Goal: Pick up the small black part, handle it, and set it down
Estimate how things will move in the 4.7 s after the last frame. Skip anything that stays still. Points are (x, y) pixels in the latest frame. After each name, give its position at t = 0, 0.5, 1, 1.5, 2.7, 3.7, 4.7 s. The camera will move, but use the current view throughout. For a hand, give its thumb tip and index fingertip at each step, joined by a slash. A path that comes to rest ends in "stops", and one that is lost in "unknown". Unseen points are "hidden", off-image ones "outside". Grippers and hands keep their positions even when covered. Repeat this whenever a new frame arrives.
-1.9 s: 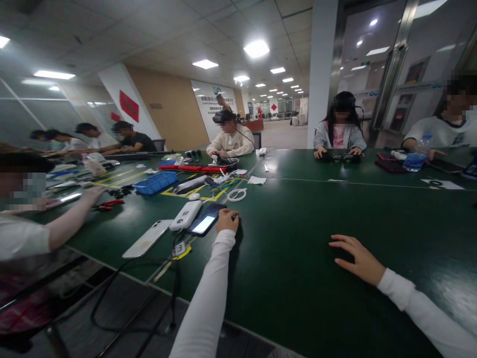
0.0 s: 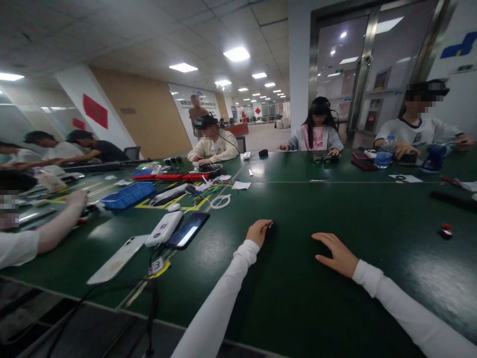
small black part: (269, 225) (314, 233) (317, 234) (319, 237) (321, 239) (316, 238) (264, 217)
left hand: (265, 227)/(273, 222) (306, 235)/(313, 227) (309, 238)/(314, 227) (310, 239)/(317, 228) (311, 239)/(316, 233) (303, 228)/(302, 220) (264, 219)/(263, 216)
right hand: (319, 256)/(313, 236) (315, 253)/(316, 224) (317, 252)/(316, 222) (317, 255)/(315, 224) (317, 254)/(317, 224) (318, 260)/(315, 230) (319, 252)/(316, 227)

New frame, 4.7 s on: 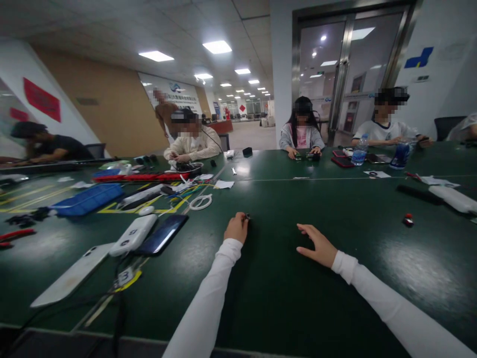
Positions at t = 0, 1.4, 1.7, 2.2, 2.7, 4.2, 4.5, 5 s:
small black part: (247, 218) (194, 231) (194, 231) (195, 231) (195, 231) (276, 231) (297, 235) (300, 235)
left hand: (247, 220)/(246, 217) (190, 230)/(189, 227) (191, 229)/(189, 228) (192, 230)/(190, 228) (192, 229)/(191, 228) (273, 235)/(277, 229) (293, 237)/(296, 232) (294, 237)/(297, 232)
right hand: (300, 249)/(298, 225) (301, 255)/(297, 234) (302, 254)/(297, 235) (302, 255)/(297, 235) (302, 254)/(297, 235) (299, 253)/(295, 231) (298, 254)/(297, 224) (300, 248)/(297, 224)

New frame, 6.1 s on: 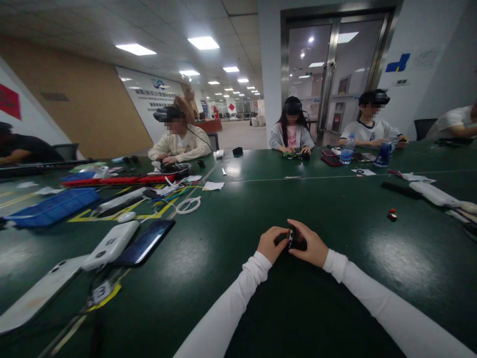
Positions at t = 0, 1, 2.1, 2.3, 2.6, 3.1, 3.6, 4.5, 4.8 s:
small black part: (294, 238) (292, 237) (292, 239) (264, 224) (214, 224) (189, 232) (181, 238) (186, 237) (187, 238)
left hand: (287, 241)/(292, 231) (283, 238)/(285, 230) (284, 241)/(288, 235) (263, 229)/(264, 223) (214, 225)/(211, 222) (190, 231)/(186, 230) (179, 236)/(176, 237) (186, 237)/(182, 237) (187, 237)/(184, 236)
right hand: (294, 251)/(291, 222) (295, 251)/(291, 224) (295, 252)/(291, 223) (294, 250)/(292, 223) (294, 252)/(292, 225) (294, 253)/(291, 228) (296, 257)/(293, 232) stops

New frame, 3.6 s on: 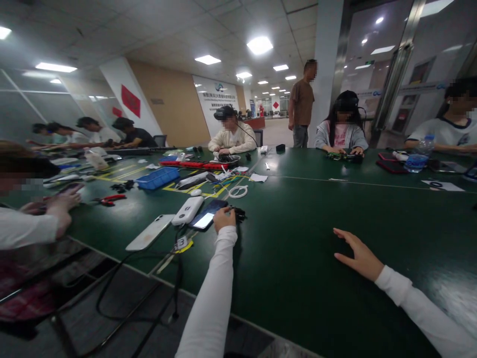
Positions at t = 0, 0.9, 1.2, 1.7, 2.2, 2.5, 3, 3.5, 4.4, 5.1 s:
small black part: (233, 212) (237, 212) (237, 212) (239, 212) (309, 229) (335, 241) (336, 239) (336, 239) (333, 236) (332, 236)
left hand: (232, 210)/(229, 210) (237, 212)/(234, 211) (237, 212)/(235, 211) (240, 210)/(237, 211) (311, 232)/(313, 229) (330, 241)/(335, 238) (329, 240)/(334, 234) (329, 239)/(333, 233) (320, 228)/(322, 223) (325, 233)/(328, 229)

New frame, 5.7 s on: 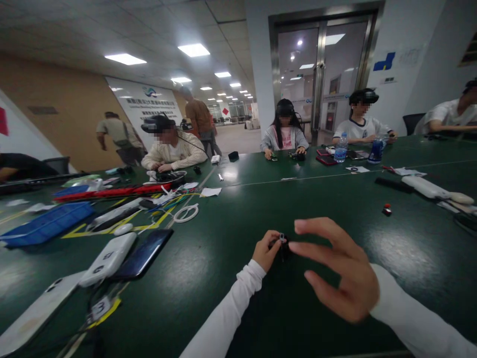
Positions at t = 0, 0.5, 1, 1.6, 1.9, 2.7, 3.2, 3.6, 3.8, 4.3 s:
small black part: (286, 242) (285, 243) (285, 246) (276, 241) (238, 233) (183, 248) (184, 245) stops

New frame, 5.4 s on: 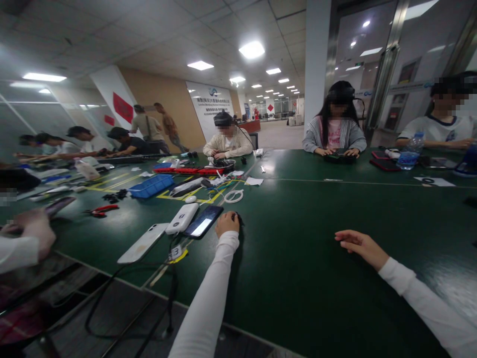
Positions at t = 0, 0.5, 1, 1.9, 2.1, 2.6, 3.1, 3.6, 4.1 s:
small black part: (237, 218) (237, 218) (238, 219) (329, 238) (330, 239) (330, 238) (330, 236) (332, 238) (331, 244)
left hand: (237, 215)/(236, 215) (238, 217)/(237, 215) (240, 218)/(238, 216) (323, 240)/(328, 234) (324, 240)/(329, 234) (323, 238)/(326, 231) (324, 236)/(329, 230) (325, 238)/(331, 234) (327, 247)/(329, 240)
right hand: (344, 243)/(337, 235) (343, 244)/(336, 235) (343, 244)/(336, 235) (330, 254)/(327, 227) (330, 254)/(327, 226) (330, 251)/(327, 223) (333, 250)/(328, 222) (334, 251)/(329, 221) (333, 261)/(326, 226)

